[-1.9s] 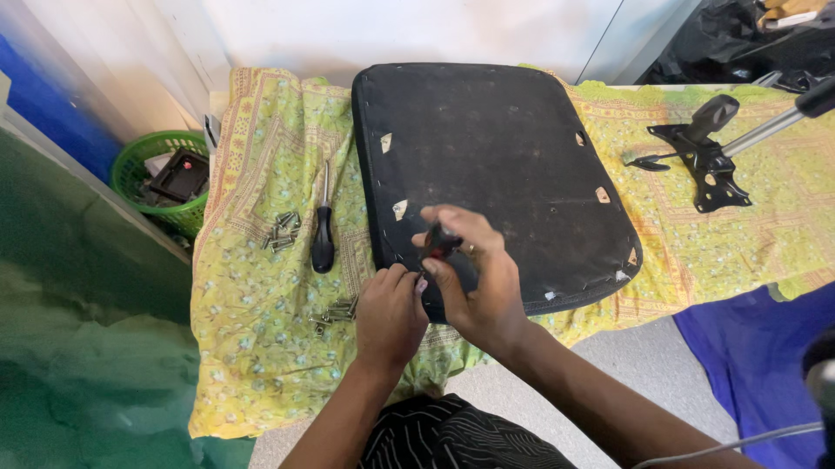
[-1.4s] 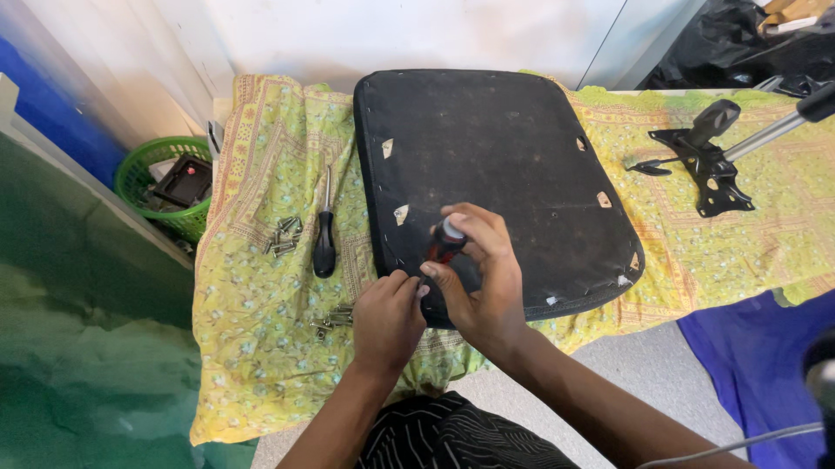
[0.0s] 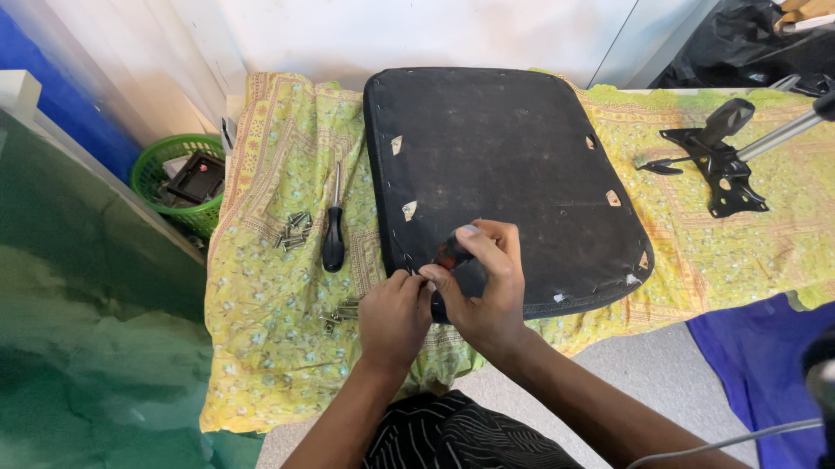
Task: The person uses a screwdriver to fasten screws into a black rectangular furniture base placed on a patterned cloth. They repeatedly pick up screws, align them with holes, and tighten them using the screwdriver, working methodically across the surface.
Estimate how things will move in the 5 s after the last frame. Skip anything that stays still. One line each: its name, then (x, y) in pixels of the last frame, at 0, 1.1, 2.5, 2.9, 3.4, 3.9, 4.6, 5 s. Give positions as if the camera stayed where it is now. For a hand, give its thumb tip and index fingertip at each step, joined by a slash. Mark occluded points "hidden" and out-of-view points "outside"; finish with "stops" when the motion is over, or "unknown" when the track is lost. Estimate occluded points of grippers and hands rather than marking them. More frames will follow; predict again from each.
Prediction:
red and black handled screwdriver: (449, 257) (451, 256) (441, 250) (442, 248) (438, 250) (429, 250) (440, 241) (453, 248)
right hand: (427, 266)/(464, 233) (430, 263)/(462, 231) (421, 258)/(455, 220) (430, 256)/(454, 220) (424, 259)/(447, 222) (408, 262)/(444, 223) (424, 258)/(453, 209) (430, 258)/(465, 209)

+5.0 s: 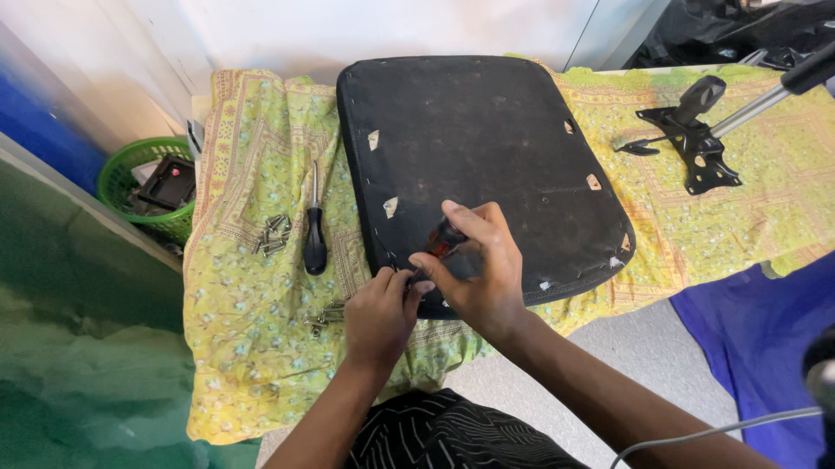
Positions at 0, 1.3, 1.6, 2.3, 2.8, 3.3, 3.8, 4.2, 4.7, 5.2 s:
red and black handled screwdriver: (438, 244) (440, 247) (455, 245) (432, 246) (428, 239) (438, 246) (426, 237) (416, 236) (432, 253) (438, 254)
left hand: (424, 284)/(410, 284) (416, 280)/(411, 280) (421, 280)/(411, 279) (417, 284)/(406, 278) (412, 277)/(408, 272) (414, 285)/(404, 270) (407, 282)/(406, 271) (413, 281)/(407, 273) stops
right hand: (416, 256)/(448, 203) (430, 259)/(455, 218) (424, 255)/(471, 207) (409, 261)/(432, 218) (410, 262)/(441, 208) (409, 260)/(440, 204) (411, 256)/(431, 198) (401, 255)/(422, 203) (410, 261)/(443, 219) (425, 263)/(449, 228)

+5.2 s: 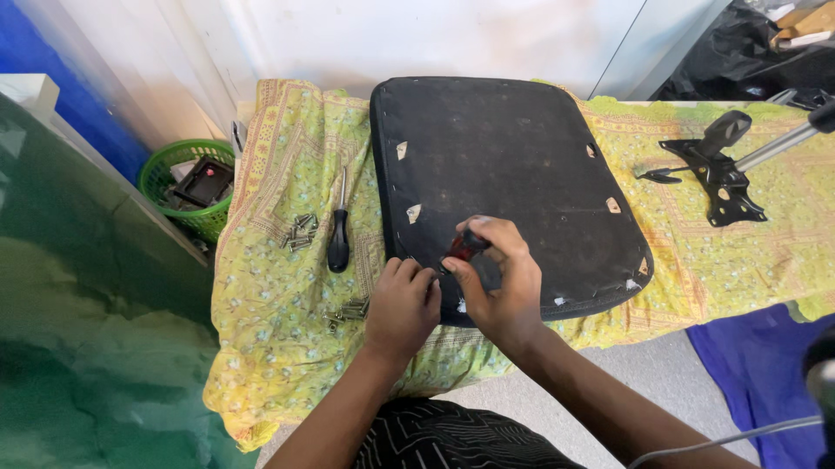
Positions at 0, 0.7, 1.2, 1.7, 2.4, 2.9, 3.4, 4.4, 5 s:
red and black handled screwdriver: (462, 250) (467, 258) (464, 248) (448, 252) (453, 236) (461, 246) (468, 255) (452, 243) (461, 253)
right hand: (448, 259)/(474, 225) (452, 267)/(487, 229) (451, 257)/(482, 213) (440, 267)/(456, 221) (436, 248)/(464, 201) (445, 258)/(473, 211) (432, 263)/(487, 219) (443, 262)/(471, 213) (437, 269)/(485, 228)

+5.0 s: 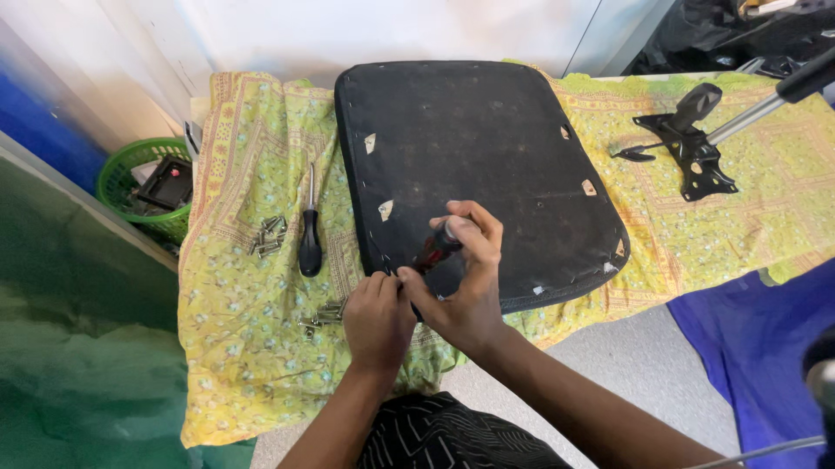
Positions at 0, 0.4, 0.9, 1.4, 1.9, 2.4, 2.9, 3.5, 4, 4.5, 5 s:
red and black handled screwdriver: (432, 253) (424, 265) (431, 244) (446, 246) (425, 234) (425, 258) (425, 241) (434, 242) (418, 239) (419, 251) (439, 244)
right hand: (409, 269)/(454, 227) (405, 270)/(439, 239) (423, 257)/(439, 211) (422, 258)/(463, 208) (415, 250)/(433, 192) (393, 263)/(422, 218) (402, 254)/(432, 205) (411, 253)/(451, 207) (410, 256)/(420, 205) (405, 264)/(423, 213) (410, 255)/(452, 201)

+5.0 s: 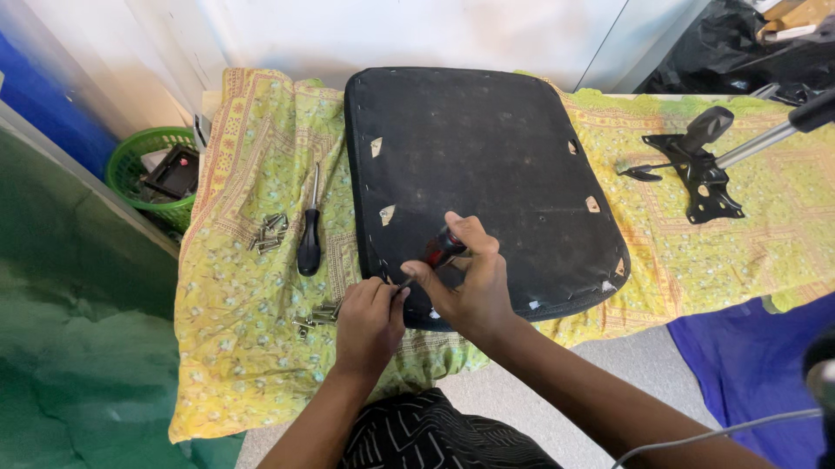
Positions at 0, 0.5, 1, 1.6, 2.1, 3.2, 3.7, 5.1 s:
red and black handled screwdriver: (437, 254) (422, 265) (420, 260) (415, 268) (417, 270) (448, 203) (428, 208) (421, 189)
black handled screwdriver: (311, 219) (311, 219) (311, 219) (311, 219) (311, 219) (311, 219) (297, 214) (371, 76)
left hand: (406, 292)/(396, 294) (406, 295)/(398, 292) (403, 296)/(395, 296) (406, 296)/(397, 293) (402, 296)/(397, 297) (397, 288)/(386, 285) (312, 244)/(297, 231) (347, 145)/(350, 126)
right hand: (408, 264)/(452, 212) (411, 280)/(427, 235) (408, 269)/(414, 226) (404, 275)/(417, 234) (412, 283)/(423, 240) (441, 196)/(488, 136) (414, 197)/(432, 150) (389, 70)/(374, 28)

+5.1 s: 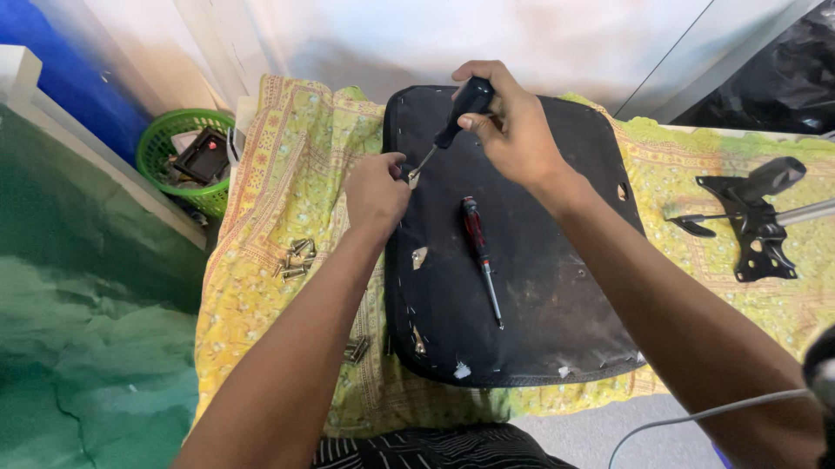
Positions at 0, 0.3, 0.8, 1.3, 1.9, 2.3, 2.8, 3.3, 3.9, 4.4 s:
black handled screwdriver: (447, 134) (445, 134) (443, 131) (449, 131) (444, 126) (447, 127) (438, 123) (439, 120) (435, 119) (442, 123)
left hand: (397, 182)/(401, 159) (406, 187)/(410, 174) (419, 178)/(417, 177) (420, 180)/(413, 184) (415, 181)/(410, 185) (415, 182)/(411, 185) (415, 183)/(409, 184) (412, 187)/(406, 186) (414, 192)/(406, 190) (414, 195)/(410, 188)
right hand: (465, 120)/(458, 75) (453, 124)/(445, 79) (445, 128)/(436, 87) (445, 131)/(442, 89) (434, 147)/(445, 94) (438, 143)/(451, 95) (424, 141)/(437, 93) (424, 137)/(443, 85) (426, 132)/(447, 80) (433, 138)/(477, 81)

